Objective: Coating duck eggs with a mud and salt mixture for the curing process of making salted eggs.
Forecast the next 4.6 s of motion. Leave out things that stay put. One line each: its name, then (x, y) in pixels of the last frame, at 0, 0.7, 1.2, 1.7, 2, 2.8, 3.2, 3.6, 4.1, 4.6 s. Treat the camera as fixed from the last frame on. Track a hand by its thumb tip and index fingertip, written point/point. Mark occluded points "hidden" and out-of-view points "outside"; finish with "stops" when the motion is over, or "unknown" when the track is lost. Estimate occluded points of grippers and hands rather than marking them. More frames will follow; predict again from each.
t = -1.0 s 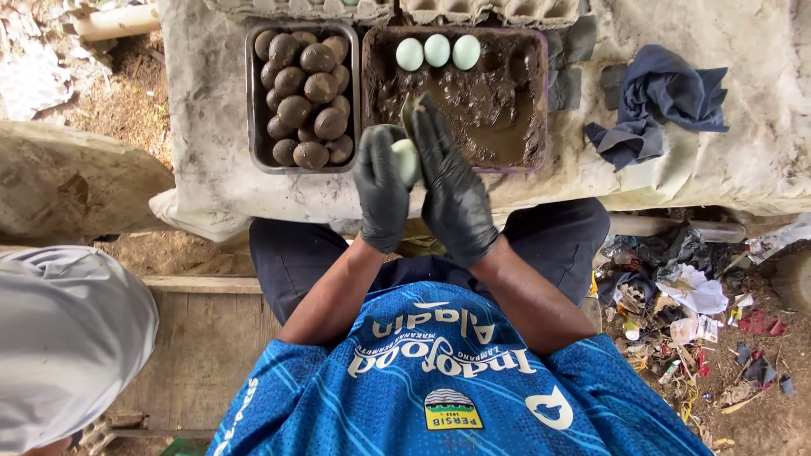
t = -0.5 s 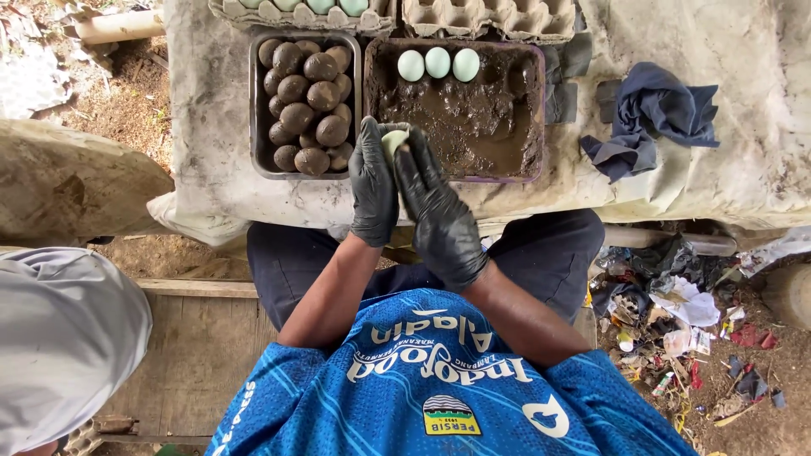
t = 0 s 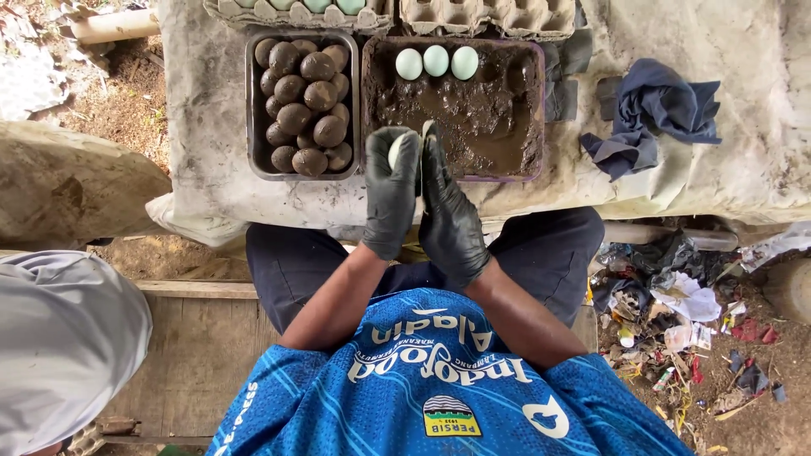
small green scouring pad: (426, 137) (406, 131) (394, 140) (407, 134) (407, 135) (404, 111) (436, 122) (415, 128) (410, 129) (420, 136)
left hand: (414, 134)/(407, 133) (382, 135)/(401, 131) (379, 135)/(385, 124) (400, 139)/(403, 131) (385, 130)/(386, 125) (400, 136)/(402, 133) (367, 116)/(407, 124) (376, 119)/(395, 127) (404, 142)/(405, 141) (353, 117)/(398, 125)
right hand: (424, 197)/(419, 155) (436, 185)/(406, 137) (413, 195)/(383, 148) (435, 189)/(406, 142) (432, 196)/(401, 153) (433, 160)/(403, 115) (442, 163)/(428, 114) (437, 181)/(411, 128) (433, 180)/(407, 137) (440, 179)/(415, 125)

